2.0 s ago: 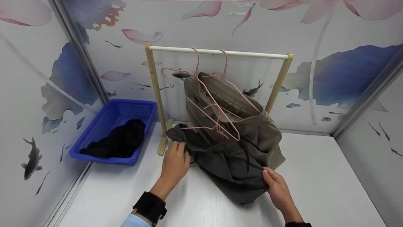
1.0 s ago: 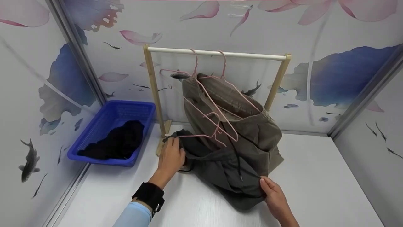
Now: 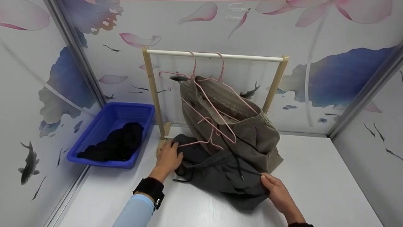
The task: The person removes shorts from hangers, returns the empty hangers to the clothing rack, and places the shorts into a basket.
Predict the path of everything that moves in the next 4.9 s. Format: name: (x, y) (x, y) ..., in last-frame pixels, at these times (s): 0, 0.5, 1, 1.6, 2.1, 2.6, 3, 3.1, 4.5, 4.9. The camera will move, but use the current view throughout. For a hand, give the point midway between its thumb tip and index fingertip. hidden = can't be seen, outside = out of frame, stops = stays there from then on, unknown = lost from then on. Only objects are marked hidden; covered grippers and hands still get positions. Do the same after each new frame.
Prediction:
pink wire hanger: (208, 145) (206, 149) (204, 152) (209, 158) (216, 159) (220, 159) stops
left hand: (183, 147) (181, 151) (179, 157) (181, 155) (186, 151) (191, 147) (187, 146) (186, 145) (177, 139) (174, 139)
right hand: (259, 176) (261, 175) (263, 171) (252, 172) (247, 177) (253, 183) stops

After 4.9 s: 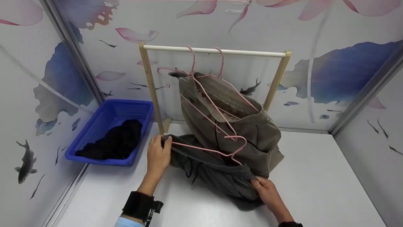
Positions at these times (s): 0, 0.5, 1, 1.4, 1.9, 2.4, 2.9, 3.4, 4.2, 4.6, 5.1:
left hand: (173, 137) (170, 137) (167, 139) (164, 139) (164, 139) (165, 138) (165, 140) (165, 142) (175, 147) (172, 151) (174, 154)

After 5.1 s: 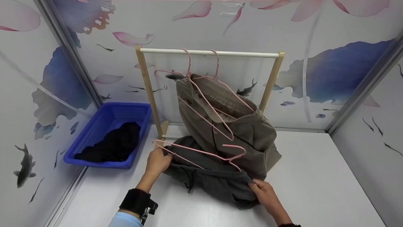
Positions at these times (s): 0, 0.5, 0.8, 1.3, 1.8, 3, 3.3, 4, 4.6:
pink wire hanger: (218, 161) (217, 159) (217, 159) (217, 158) (216, 158) (215, 158) (213, 158) (206, 163) (204, 163)
left hand: (172, 155) (174, 158) (174, 157) (176, 159) (179, 158) (210, 149) (210, 151) (204, 156) (201, 157)
right hand: (254, 186) (254, 185) (255, 186) (255, 186) (255, 186) (252, 186) (252, 186) (251, 187) (249, 175)

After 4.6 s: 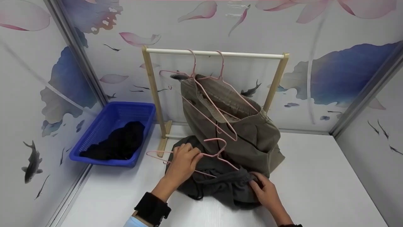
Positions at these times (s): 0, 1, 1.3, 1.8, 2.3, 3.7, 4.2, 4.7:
pink wire hanger: (208, 163) (205, 159) (203, 159) (201, 158) (197, 156) (189, 152) stops
left hand: (205, 157) (202, 152) (200, 151) (197, 149) (192, 146) (184, 140) stops
right hand: (252, 176) (239, 167) (241, 169) (243, 170) (245, 170) (244, 180) (248, 182) (243, 173)

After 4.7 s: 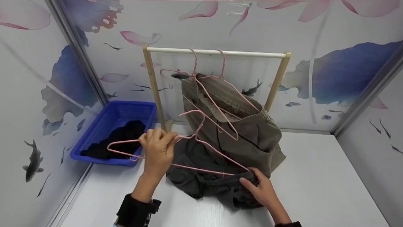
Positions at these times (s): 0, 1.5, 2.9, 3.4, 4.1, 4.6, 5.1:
right hand: (244, 173) (249, 184) (240, 180) (233, 184) (232, 183) (236, 181) (240, 173)

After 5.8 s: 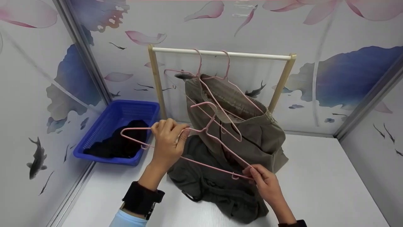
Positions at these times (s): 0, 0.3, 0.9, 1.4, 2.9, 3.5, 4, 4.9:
pink wire hanger: (198, 145) (199, 140) (204, 119) (212, 109) (199, 91) (196, 95) stops
left hand: (193, 129) (194, 124) (188, 122) (187, 124) (186, 130) (187, 132) (193, 137) (211, 163)
right hand: (250, 170) (254, 166) (258, 156) (264, 148) (246, 122) (239, 122) (237, 128) (245, 153)

